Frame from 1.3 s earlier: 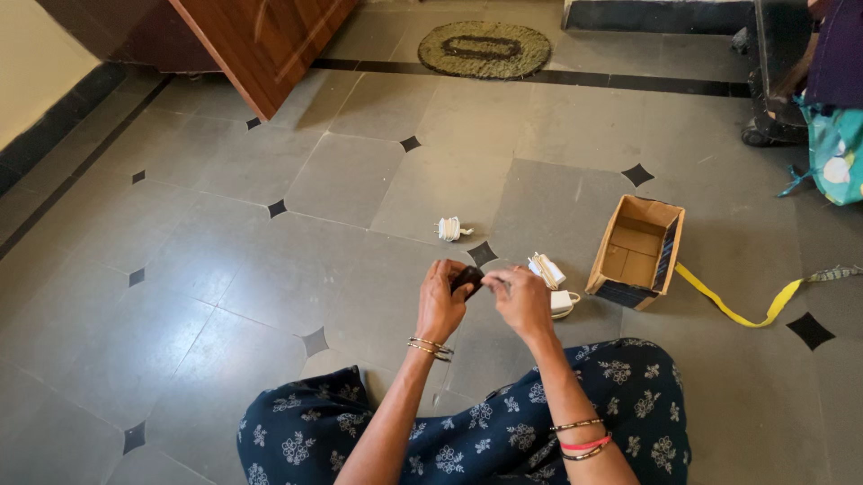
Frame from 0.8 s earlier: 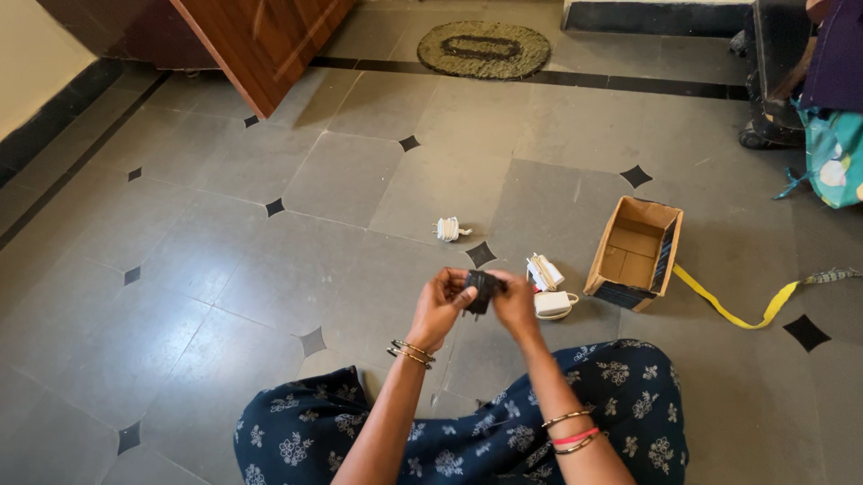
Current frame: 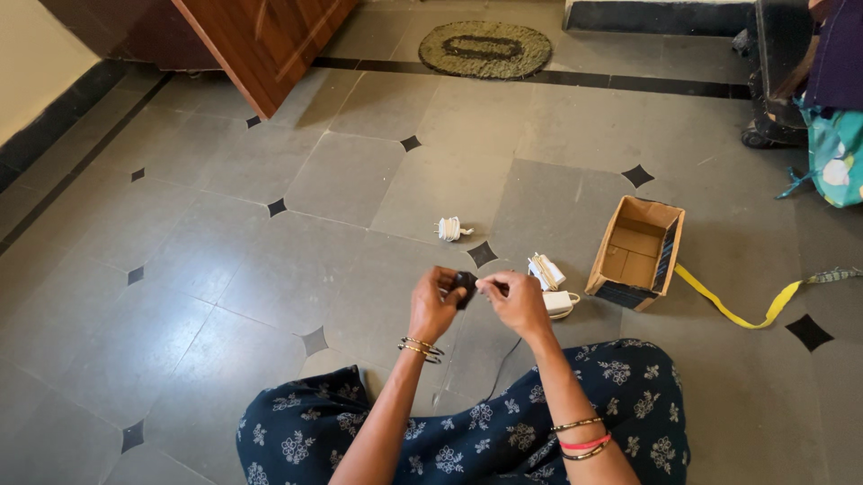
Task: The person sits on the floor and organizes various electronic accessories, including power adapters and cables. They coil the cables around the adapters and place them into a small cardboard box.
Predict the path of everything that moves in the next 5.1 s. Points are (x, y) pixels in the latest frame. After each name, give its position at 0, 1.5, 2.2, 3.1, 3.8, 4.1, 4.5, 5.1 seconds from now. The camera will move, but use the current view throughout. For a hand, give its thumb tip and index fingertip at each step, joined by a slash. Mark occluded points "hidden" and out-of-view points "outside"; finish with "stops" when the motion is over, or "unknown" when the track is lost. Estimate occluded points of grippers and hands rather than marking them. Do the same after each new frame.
black power adapter with cable: (462, 287) (469, 295) (450, 268) (464, 281) (455, 288) (461, 298) (464, 298) (460, 306)
left hand: (463, 290)/(455, 276) (467, 299)/(463, 282) (442, 270)/(437, 262) (464, 284)/(444, 273) (455, 287)/(450, 277) (457, 297)/(449, 291) (452, 304)/(446, 291) (449, 305)/(445, 297)
right hand: (479, 282)/(480, 280) (489, 281)/(489, 277) (468, 292)/(466, 290) (483, 277)/(498, 264) (475, 283)/(478, 271) (475, 290)/(474, 278) (484, 294)/(479, 285) (479, 303)/(466, 302)

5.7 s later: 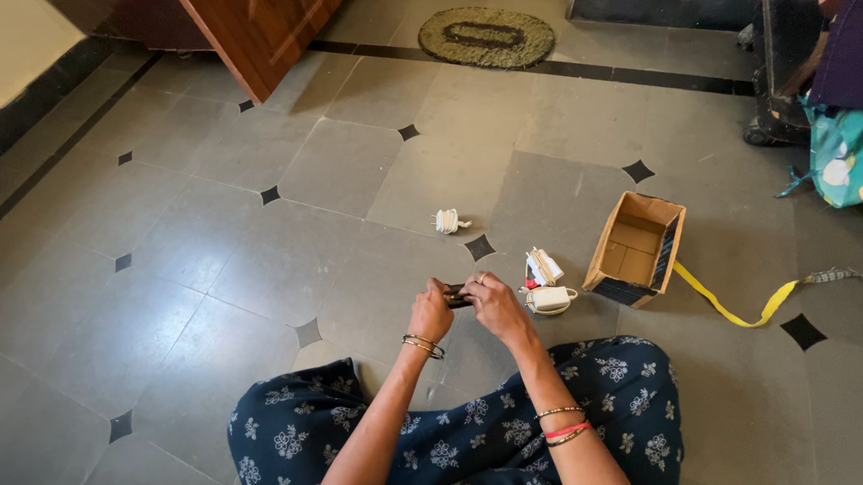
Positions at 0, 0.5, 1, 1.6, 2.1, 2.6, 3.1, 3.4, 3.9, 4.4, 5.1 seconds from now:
black power adapter with cable: (456, 295) (457, 291) (461, 282) (499, 268) (504, 269) (514, 270) stops
white charger with cable: (448, 221) (448, 221) (448, 221) (448, 221) (455, 219) (450, 264) (460, 287) (459, 295) (457, 303) (452, 305) (455, 311)
left hand: (443, 299)/(442, 287) (449, 299)/(446, 287) (456, 290)/(452, 278) (452, 275)/(447, 250) (445, 236)/(454, 215) (446, 265)/(448, 261) (450, 277)/(455, 281) (450, 285)/(453, 293) (452, 291)/(452, 292) (435, 287)/(444, 289) (436, 288)/(464, 303)
right hand: (473, 296)/(463, 292) (465, 301)/(468, 292) (469, 289)/(471, 278) (501, 266)/(508, 262) (496, 256)/(508, 246) (478, 261)/(479, 252) (464, 282)/(466, 272) (464, 295)/(462, 278) (468, 295)/(464, 284) (465, 295)/(463, 286) (506, 268)/(503, 260)

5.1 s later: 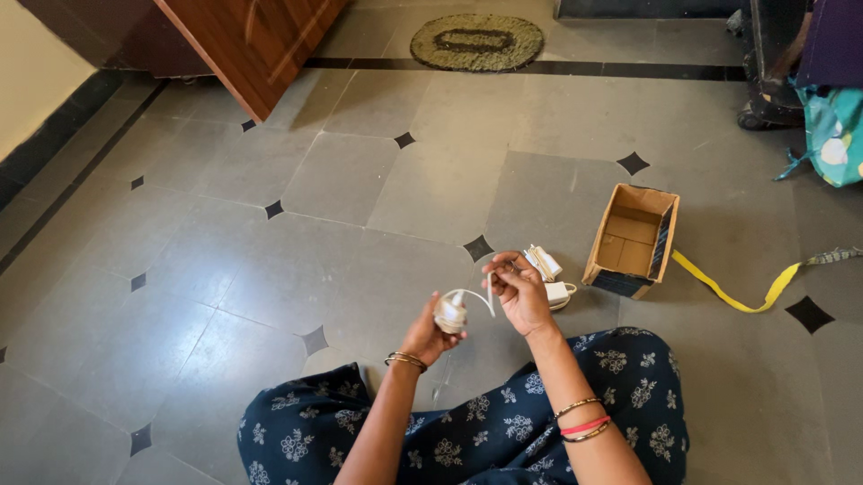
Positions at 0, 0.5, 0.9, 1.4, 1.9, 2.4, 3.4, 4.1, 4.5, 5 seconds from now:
white charger with cable: (450, 314) (405, 304) (412, 286) (434, 301) (428, 307) (414, 286) (418, 287) (391, 271) (417, 285) (455, 308)
left hand: (435, 292)/(464, 305) (393, 289)/(403, 295) (412, 285)/(414, 274) (428, 304)/(436, 274) (412, 288)/(439, 298) (409, 285)/(408, 267) (402, 270)/(420, 285) (377, 270)/(389, 258) (414, 284)/(423, 273) (452, 307)/(455, 293)
right hand: (501, 269)/(497, 261) (535, 279)/(526, 258) (470, 300)/(461, 291) (453, 302)/(451, 298) (505, 266)/(498, 255) (452, 318)/(449, 293) (448, 322)/(450, 320) (476, 312)/(455, 307) (465, 294)/(460, 288) (451, 298)/(443, 267)

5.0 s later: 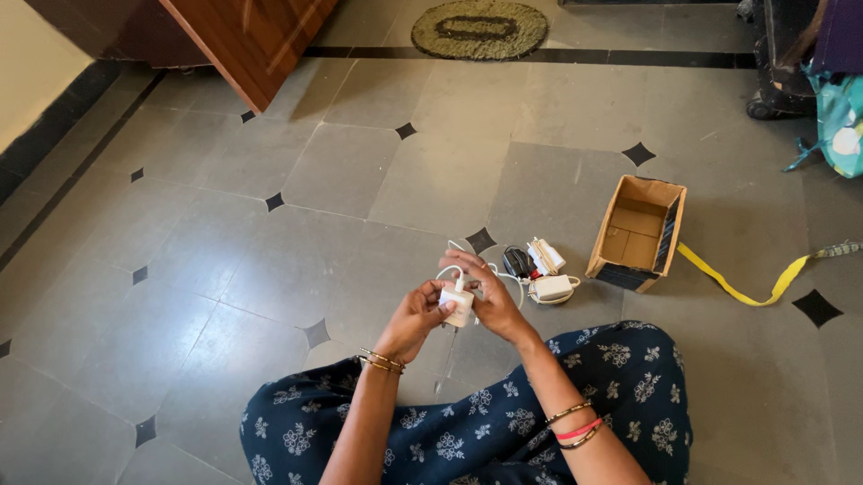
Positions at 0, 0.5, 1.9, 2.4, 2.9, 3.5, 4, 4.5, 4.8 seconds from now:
white charger with cable: (456, 304) (441, 295) (426, 294) (451, 296) (440, 277) (427, 273) (421, 275) (421, 268) (432, 266)
left hand: (453, 302)/(456, 288) (436, 291)/(440, 276) (437, 301)/(417, 277) (444, 301)/(431, 281) (426, 278)/(426, 261) (449, 271)/(437, 251) (431, 273)/(418, 256) (422, 264)/(417, 257) (425, 270)/(429, 254)
right hand: (452, 293)/(444, 262) (455, 279)/(449, 279) (442, 298)/(438, 287) (463, 255)/(465, 251) (455, 275)/(449, 266) (447, 281)/(441, 263) (437, 285)/(436, 274) (436, 302)/(431, 293) (448, 310)/(443, 310)

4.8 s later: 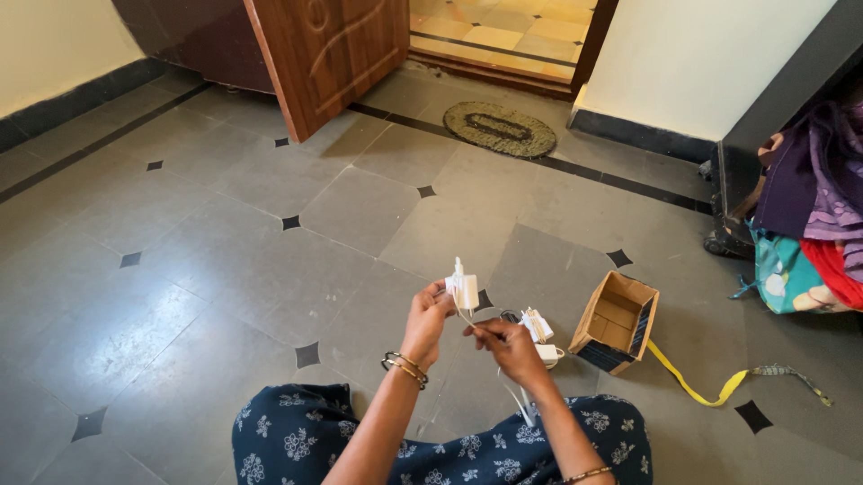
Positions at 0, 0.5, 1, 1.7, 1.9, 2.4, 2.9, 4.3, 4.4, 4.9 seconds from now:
white charger with cable: (462, 291) (478, 317) (459, 299) (474, 313) (469, 330) (452, 338) (423, 300) (444, 289) (452, 301) (460, 317)
left hand: (456, 293)/(459, 282) (471, 321)/(467, 301) (453, 301)/(442, 295) (467, 314)/(473, 301) (466, 333)/(463, 315) (453, 344)/(456, 321) (421, 305)/(410, 292) (434, 294)/(442, 279) (442, 308)/(453, 289) (453, 320)/(448, 304)
right hand: (472, 330)/(465, 331) (496, 301)/(499, 293) (478, 316)/(475, 306) (488, 318)/(486, 315) (490, 308)/(490, 305) (496, 311)/(494, 311) (493, 345)/(490, 347) (484, 350)/(479, 362) (498, 333)/(492, 346) (493, 300)/(492, 296)

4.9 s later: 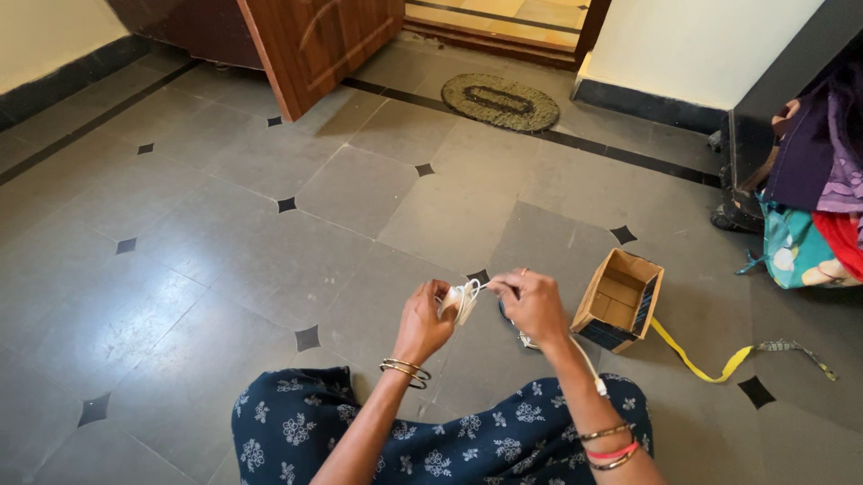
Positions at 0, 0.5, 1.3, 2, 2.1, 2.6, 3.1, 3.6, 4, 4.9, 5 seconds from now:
white charger with cable: (460, 302) (447, 271) (468, 291) (477, 311) (470, 305) (461, 295) (461, 291) (458, 285) (464, 285) (477, 302) (478, 305)
left hand: (453, 304)/(447, 289) (440, 277)/(437, 265) (458, 294)/(469, 278) (467, 313)/(468, 298) (462, 310)/(463, 291) (454, 300)/(446, 285) (456, 296)/(448, 281) (460, 300)/(442, 279) (470, 307)/(453, 262) (476, 321)/(472, 280) (477, 326)/(474, 282)
right hand: (494, 284)/(492, 280) (472, 316)/(461, 295) (510, 304)/(504, 308) (510, 288)/(504, 282) (501, 300)/(496, 290) (488, 325)/(482, 307) (486, 294)/(489, 284) (475, 284)/(483, 270) (481, 281)/(485, 261) (484, 299)/(494, 292) (485, 303)/(495, 293)

